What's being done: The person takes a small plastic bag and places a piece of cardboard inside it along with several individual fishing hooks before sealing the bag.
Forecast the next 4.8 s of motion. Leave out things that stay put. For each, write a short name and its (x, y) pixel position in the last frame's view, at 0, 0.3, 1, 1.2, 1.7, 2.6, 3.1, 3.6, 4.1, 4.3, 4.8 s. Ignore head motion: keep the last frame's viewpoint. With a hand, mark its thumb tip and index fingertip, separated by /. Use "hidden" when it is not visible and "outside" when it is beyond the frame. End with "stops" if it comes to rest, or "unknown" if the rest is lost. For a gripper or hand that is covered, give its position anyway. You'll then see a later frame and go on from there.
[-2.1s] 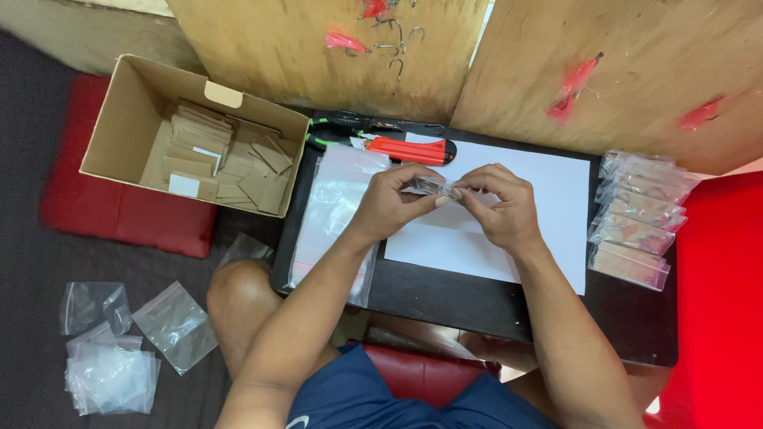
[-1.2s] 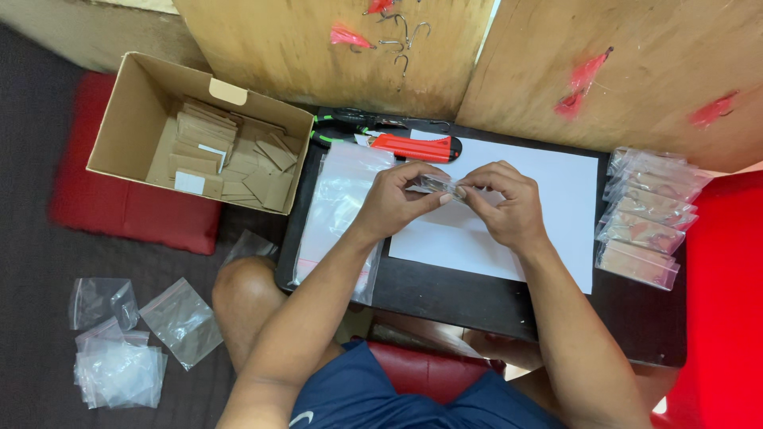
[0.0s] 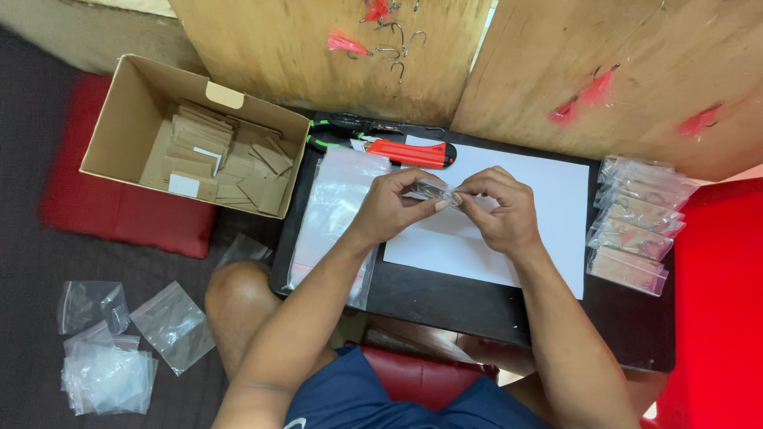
left hand: (445, 205)/(443, 185) (442, 202)/(440, 183) (439, 197)/(437, 180) (438, 195)/(436, 177) (437, 195)/(433, 176) (447, 213)/(443, 165) (457, 222)/(451, 184) (455, 221)/(453, 191) (459, 224)/(459, 178) stops
right hand: (454, 192)/(456, 192) (457, 192)/(458, 184) (464, 190)/(468, 183) (473, 185)/(474, 182) (473, 183)/(474, 183) (453, 195)/(458, 175) (451, 199)/(451, 200) (447, 203)/(452, 196) (449, 201)/(451, 205) stops

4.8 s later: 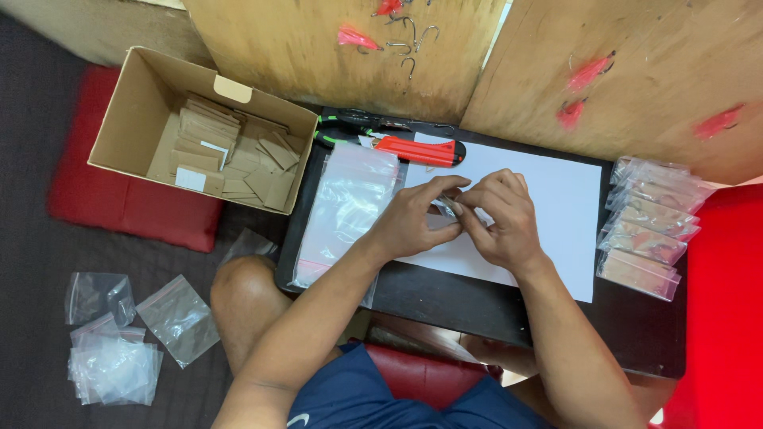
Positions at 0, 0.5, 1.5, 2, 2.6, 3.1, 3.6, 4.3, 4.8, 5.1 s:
small plastic bag with cardboard and hooks: (447, 206) (449, 202) (448, 200) (454, 188) (458, 185) (455, 187) (462, 184) (637, 293) (628, 273) (631, 285)
left hand: (465, 225)/(469, 182) (461, 220)/(459, 179) (460, 214)/(455, 193) (439, 184)/(437, 184) (444, 182)/(443, 174) (444, 180)/(442, 173) (447, 183)/(444, 169) (447, 189)/(453, 169) (527, 250)/(536, 234) (603, 292)/(610, 253)
right hand: (453, 200)/(454, 205) (464, 198)/(465, 199) (466, 195)/(466, 199) (467, 202)/(473, 183) (472, 184)/(471, 176) (471, 184)/(470, 173) (477, 181)/(481, 168) (660, 301)/(667, 293) (651, 281)/(658, 272) (641, 297)/(657, 283)

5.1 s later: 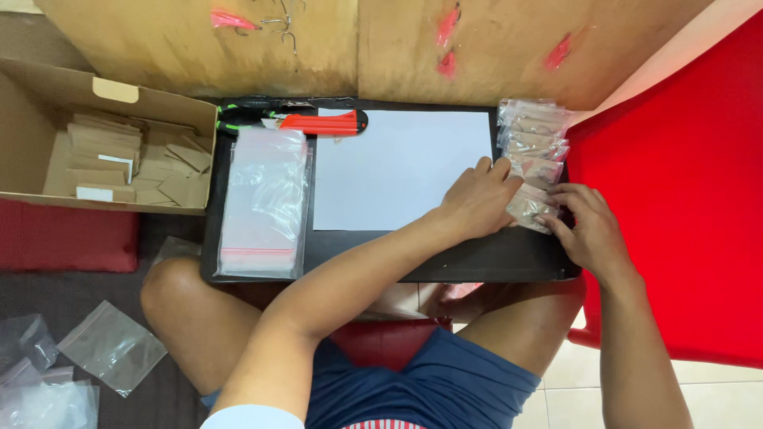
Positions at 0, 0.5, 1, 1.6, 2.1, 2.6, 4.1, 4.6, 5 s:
small plastic bag with cardboard and hooks: (532, 210) (547, 177) (554, 168) (551, 175) (552, 180) (546, 187) stops
stack of packed hook bags: (533, 143) (539, 134) (541, 126) (538, 129) (536, 131) (524, 132) stops
left hand: (512, 222)/(511, 187) (518, 173)/(529, 165) (538, 163)/(555, 140) (535, 179)/(563, 139) (556, 184)/(565, 138) (536, 189)/(532, 126) (346, 144)/(324, 105) (354, 150)/(331, 109) (342, 140)/(324, 104)
right hand: (541, 218)/(550, 203) (554, 185)/(562, 164) (549, 181)/(572, 142) (546, 190)/(575, 143) (547, 196)/(574, 141) (536, 190)/(576, 144) unknown

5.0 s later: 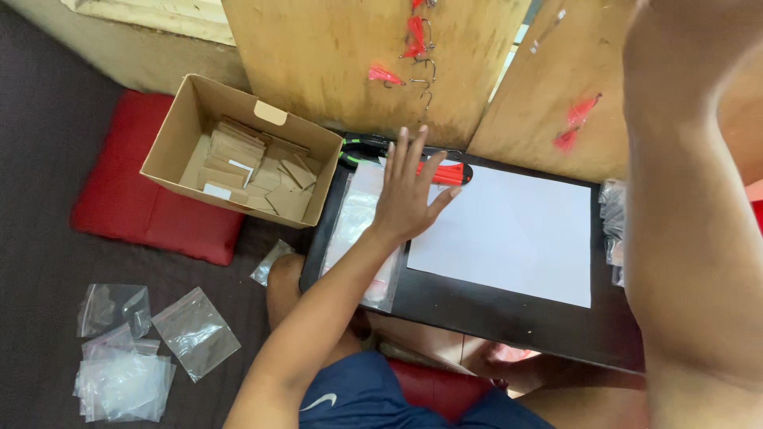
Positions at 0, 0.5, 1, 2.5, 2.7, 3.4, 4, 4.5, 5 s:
fishing hook rig with pink tassel: hidden (530, 206) (509, 221) (477, 185) (474, 182) (490, 186) (492, 180) (466, 198) (465, 196)
left hand: (458, 188)/(445, 153) (405, 198)/(397, 184) (486, 204)/(483, 187) (488, 173)/(492, 168) (483, 170)/(485, 165) (501, 183)/(505, 178) (500, 178)/(501, 175) (479, 221)/(480, 224) (481, 248)/(467, 201)

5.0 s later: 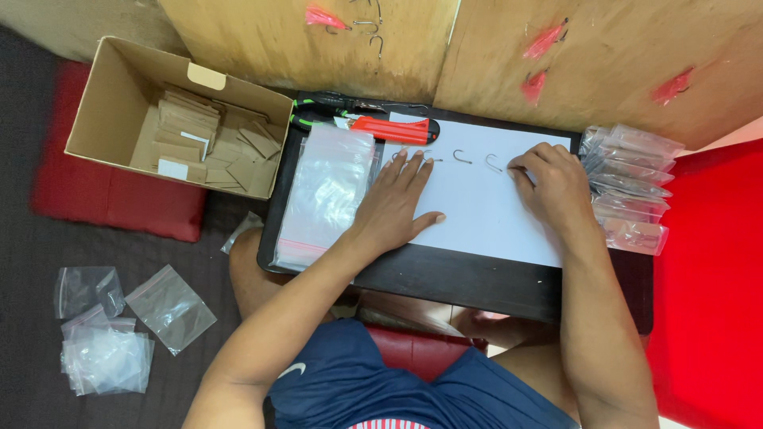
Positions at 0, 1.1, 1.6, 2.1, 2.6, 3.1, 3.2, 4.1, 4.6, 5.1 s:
fishing hook rig with pink tassel: (377, 14) (377, 14) outside outside outside (518, 119) (525, 115) (478, 161) (471, 177) (464, 185)
left hand: (444, 215)/(430, 164) (449, 218)/(435, 155) (447, 217)/(433, 153) (450, 219)/(434, 153) (444, 212)/(437, 155) (528, 115)/(514, 103) (529, 112)/(527, 113) (436, 147)/(439, 139) (430, 171)/(428, 156) (428, 186)/(431, 172)

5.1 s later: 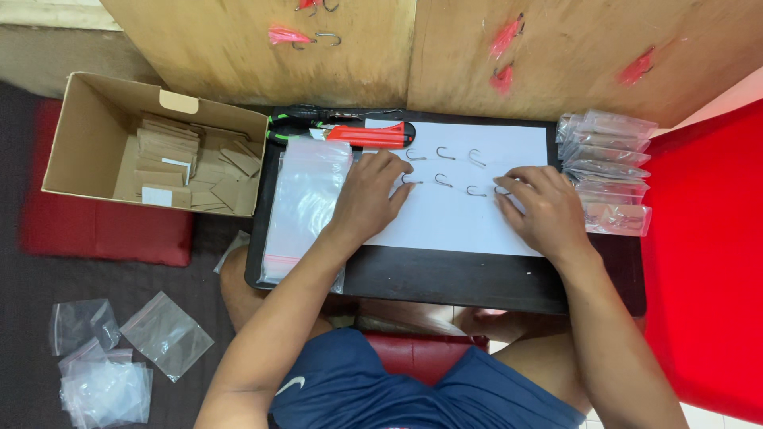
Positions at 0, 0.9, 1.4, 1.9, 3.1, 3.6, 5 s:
left hand: (408, 186)/(409, 172) (465, 249)/(457, 191) (459, 245)/(446, 184) (382, 140)/(380, 129) (364, 100)/(363, 104) (364, 104)/(364, 110) (368, 73)/(361, 85)
right hand: (502, 193)/(501, 183) (503, 201)/(506, 188) (458, 234)/(471, 191) (470, 225)/(480, 201) (468, 227)/(478, 206) (446, 179)/(450, 169) outside/(423, 9)

